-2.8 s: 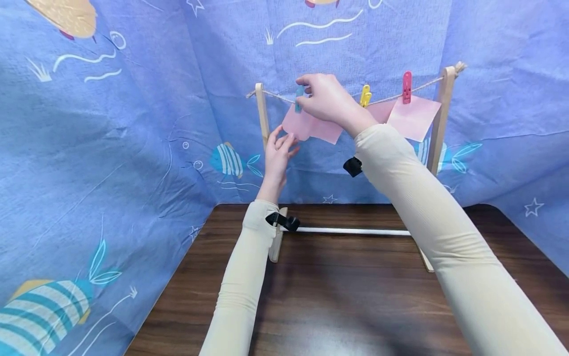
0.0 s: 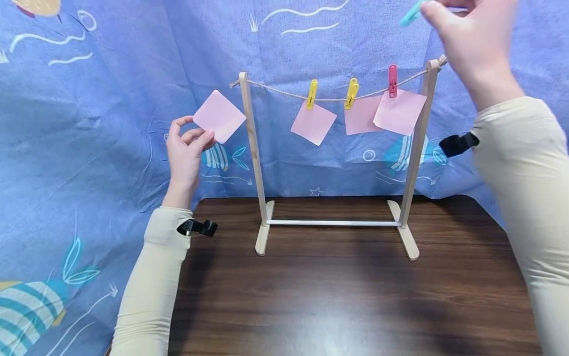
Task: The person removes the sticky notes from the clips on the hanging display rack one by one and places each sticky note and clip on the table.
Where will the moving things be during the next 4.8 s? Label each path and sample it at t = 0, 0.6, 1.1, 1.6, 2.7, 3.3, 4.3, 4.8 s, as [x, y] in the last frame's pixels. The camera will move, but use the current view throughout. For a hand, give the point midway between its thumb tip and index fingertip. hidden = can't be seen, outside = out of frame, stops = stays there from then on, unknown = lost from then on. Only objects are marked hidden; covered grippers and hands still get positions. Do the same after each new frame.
pink sticky note: [220, 116] [201, 127] [207, 150] [214, 175] [233, 204] [247, 210] stops
blue clothespin: hidden [494, 50] [479, 125] [471, 169] [448, 212] [425, 216] [422, 217] [420, 218]
left hand: [202, 123] [181, 132] [188, 154] [196, 178] [218, 207] [233, 212] stops

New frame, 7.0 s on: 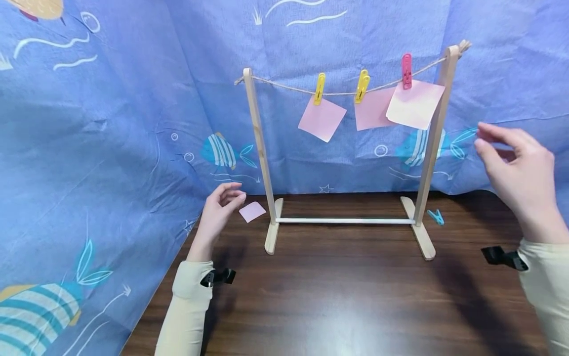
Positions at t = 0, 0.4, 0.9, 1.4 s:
left hand: [242, 191] [250, 175] [265, 154] unknown
right hand: [483, 133] [466, 86] [410, 50] unknown

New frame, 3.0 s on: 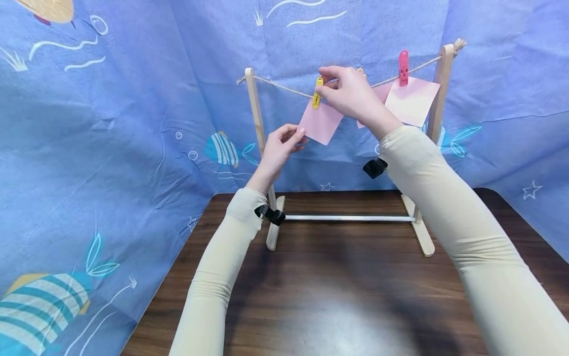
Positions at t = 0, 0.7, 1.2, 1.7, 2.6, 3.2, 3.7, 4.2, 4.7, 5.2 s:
pink sticky note: [320, 122] [321, 122] [324, 126] [321, 132] [287, 148] [249, 163] [235, 178] [216, 185] [212, 196] [215, 207]
yellow clothespin: [317, 93] [320, 92] [320, 83] [326, 73] [361, 93] [453, 85] [485, 106] [491, 139] [480, 173] [474, 196]
left hand: [306, 129] [307, 131] [308, 133] [305, 138] [271, 153] [234, 169] [221, 185] [205, 195] [201, 206] [205, 217]
right hand: [317, 74] [318, 74] [319, 64] [324, 54] [361, 80] [455, 73] [489, 95] [499, 126] [487, 160] [481, 186]

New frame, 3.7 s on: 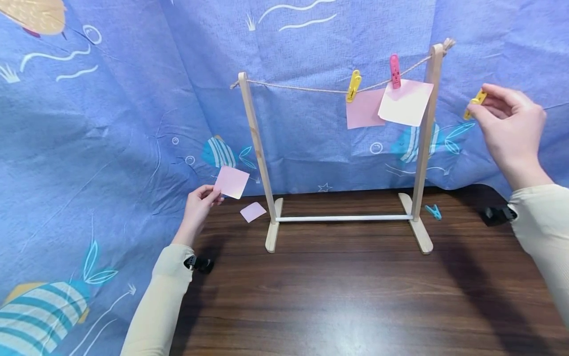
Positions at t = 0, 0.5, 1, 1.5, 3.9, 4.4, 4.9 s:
pink sticky note: [231, 182] [213, 190] [210, 201] [213, 213] [218, 221] stops
yellow clothespin: [476, 104] [484, 135] [477, 170] [471, 192] [470, 219] stops
left hand: [218, 190] [202, 200] [198, 212] [202, 223] [208, 233] [204, 232] [208, 211]
right hand: [480, 93] [490, 123] [480, 157] [476, 183] [474, 213] [483, 214] [492, 196]

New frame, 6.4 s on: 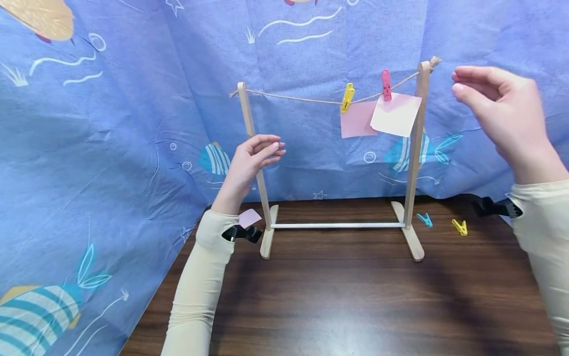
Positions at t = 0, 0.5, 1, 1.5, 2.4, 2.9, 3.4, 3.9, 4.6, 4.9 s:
pink sticky note: [358, 120] [358, 120] [358, 120] [358, 120] [359, 126] [352, 129] [349, 133] [347, 135] stops
yellow clothespin: [348, 98] [348, 98] [348, 98] [348, 98] [347, 102] [346, 103] [346, 104] [346, 104] [349, 93] [357, 80]
left hand: [280, 141] [322, 140] [333, 132] [342, 135] [344, 139] [334, 137] [329, 137] [326, 137] stops
right hand: [458, 77] [414, 51] [382, 49] [364, 64] [349, 83] [351, 86] [347, 88] [347, 88] [355, 77] [365, 65]

